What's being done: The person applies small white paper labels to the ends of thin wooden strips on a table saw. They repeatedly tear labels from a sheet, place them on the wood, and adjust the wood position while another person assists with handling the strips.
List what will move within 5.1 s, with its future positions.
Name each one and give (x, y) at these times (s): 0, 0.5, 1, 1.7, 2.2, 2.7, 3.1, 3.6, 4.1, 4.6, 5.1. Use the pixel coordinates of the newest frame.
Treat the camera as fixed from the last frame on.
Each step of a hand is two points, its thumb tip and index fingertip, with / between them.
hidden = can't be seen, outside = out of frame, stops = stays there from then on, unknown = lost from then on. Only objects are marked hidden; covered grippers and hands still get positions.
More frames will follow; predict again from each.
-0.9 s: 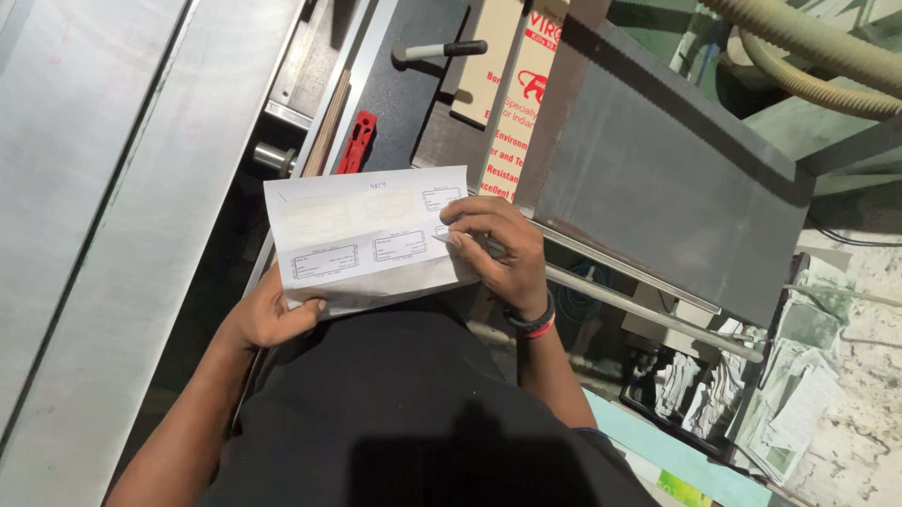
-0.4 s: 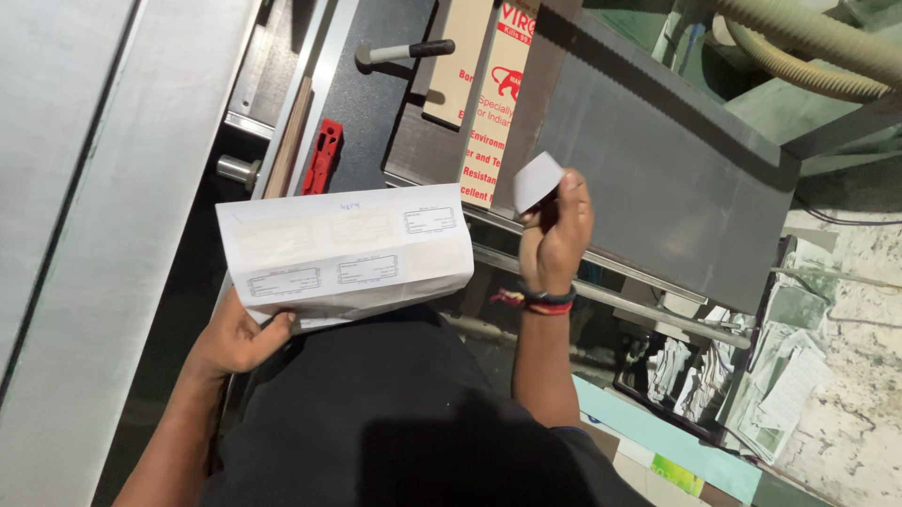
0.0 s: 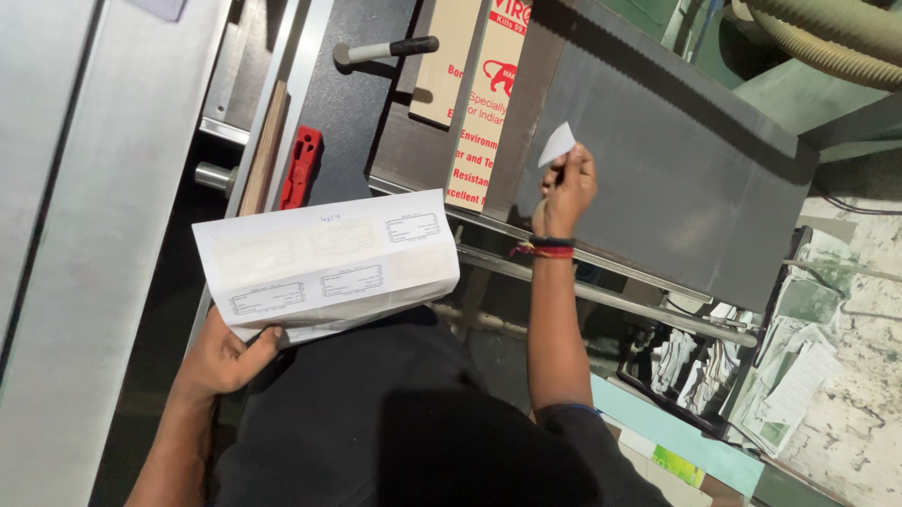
white sheet of labels: (331, 263) (296, 286) (293, 291) (257, 275) (264, 284) (263, 279) (274, 264) (247, 270) (222, 221) (216, 212) (226, 206)
small white paper label: (557, 144) (456, 102) (490, 40) (480, 63) (460, 63) (449, 67) (448, 81) (432, 94) stops
left hand: (271, 336)/(282, 295) (265, 353)/(251, 316) (260, 362)/(240, 319) (241, 354)/(235, 321) (249, 367)/(239, 335) (251, 361)/(236, 329) (253, 344)/(248, 317) (242, 346)/(226, 304) (209, 314)/(182, 252) (198, 308)/(169, 240) (204, 307)/(173, 239)
right hand: (577, 148)/(565, 149) (458, 112)/(452, 118) (489, 73)/(482, 85) (477, 121)/(478, 117) (463, 126)/(466, 116) (460, 134)/(455, 116) (448, 146)/(440, 111) (457, 134)/(455, 98) (454, 119)/(453, 85) (443, 118)/(440, 89) (438, 129)/(453, 92)

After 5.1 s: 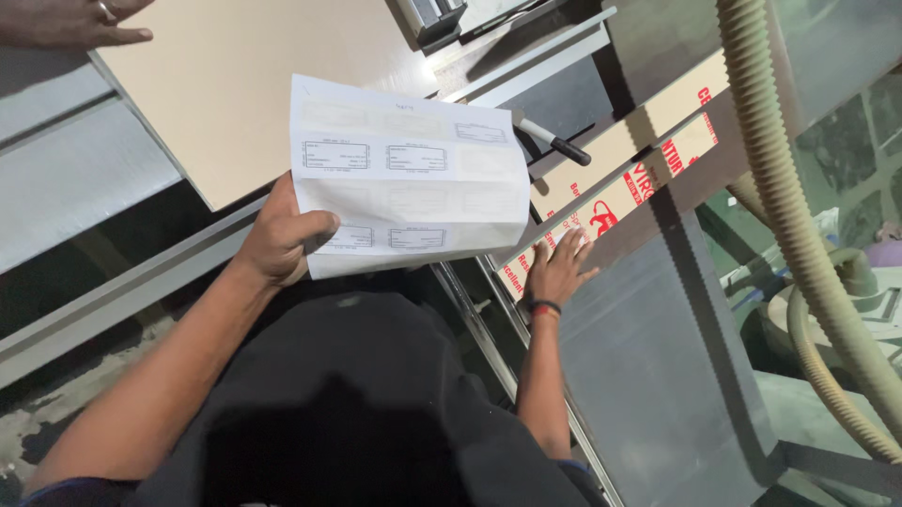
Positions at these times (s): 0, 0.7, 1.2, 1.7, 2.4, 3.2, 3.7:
white sheet of labels: (409, 176) (444, 182) (459, 173) (456, 183) (463, 187) (477, 194) (445, 219)
left hand: (329, 224)/(353, 163) (349, 241)/(364, 188) (356, 230)/(364, 179) (345, 214)/(378, 180) (405, 149)/(436, 136) (411, 197)/(425, 184) (433, 217)/(440, 209)
right hand: (542, 241)/(573, 228) (555, 229)/(596, 214) (561, 235)/(552, 219) (550, 237)/(568, 195) (538, 212)/(539, 178) (560, 198)/(559, 168) (465, 238)/(483, 212)

